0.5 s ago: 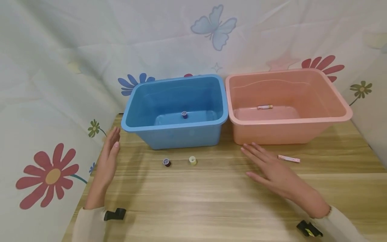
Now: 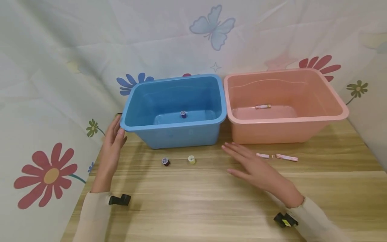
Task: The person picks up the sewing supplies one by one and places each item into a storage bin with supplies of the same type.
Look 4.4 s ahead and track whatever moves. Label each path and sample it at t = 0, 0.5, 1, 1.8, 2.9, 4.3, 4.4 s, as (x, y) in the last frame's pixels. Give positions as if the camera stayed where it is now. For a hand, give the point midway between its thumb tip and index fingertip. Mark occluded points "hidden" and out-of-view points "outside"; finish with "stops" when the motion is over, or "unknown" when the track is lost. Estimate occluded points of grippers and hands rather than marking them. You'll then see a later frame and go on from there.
pale yellow thread spool: (192, 159) (192, 159) (192, 159) (191, 159) (193, 157) (209, 133) (209, 129)
right hand: (221, 158) (203, 156) (192, 149) (187, 155) (187, 156) (204, 134) (203, 129)

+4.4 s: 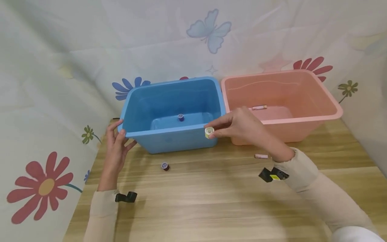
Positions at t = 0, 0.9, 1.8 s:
pale yellow thread spool: (209, 132) (193, 101) (182, 88)
right hand: (203, 132) (188, 101) (177, 88)

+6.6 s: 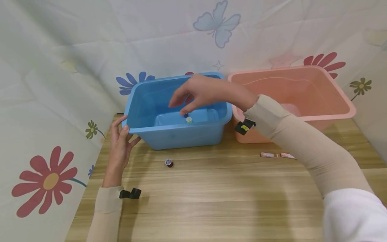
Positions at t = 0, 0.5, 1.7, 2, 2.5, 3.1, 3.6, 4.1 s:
right hand: (173, 113) (180, 126) (193, 150) (191, 153) (188, 153) (182, 154) (174, 156) (169, 158)

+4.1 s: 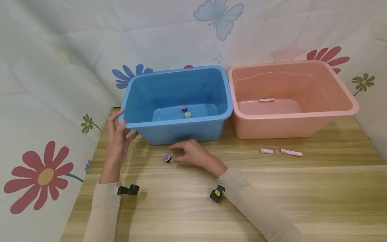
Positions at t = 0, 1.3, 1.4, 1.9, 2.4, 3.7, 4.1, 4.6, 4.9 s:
dark thread spool: (167, 159) (168, 159) (168, 158) (172, 156) (180, 157) (197, 145) (198, 137) (194, 123) (189, 106)
right hand: (167, 154) (162, 158) (162, 158) (167, 156) (175, 157) (191, 147) (193, 140) (189, 126) (183, 110)

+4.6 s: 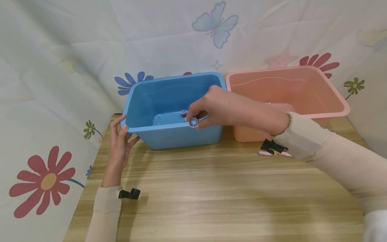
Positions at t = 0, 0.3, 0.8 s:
dark thread spool: (194, 122) (189, 107) (179, 93)
right hand: (189, 127) (184, 112) (175, 98)

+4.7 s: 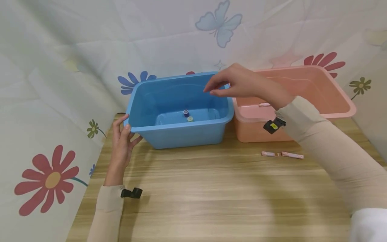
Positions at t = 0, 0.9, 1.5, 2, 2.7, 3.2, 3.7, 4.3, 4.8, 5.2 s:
right hand: (204, 96) (247, 116) (269, 124) (278, 136) (282, 144) (286, 152) (283, 153) (278, 154) (279, 154) (280, 150)

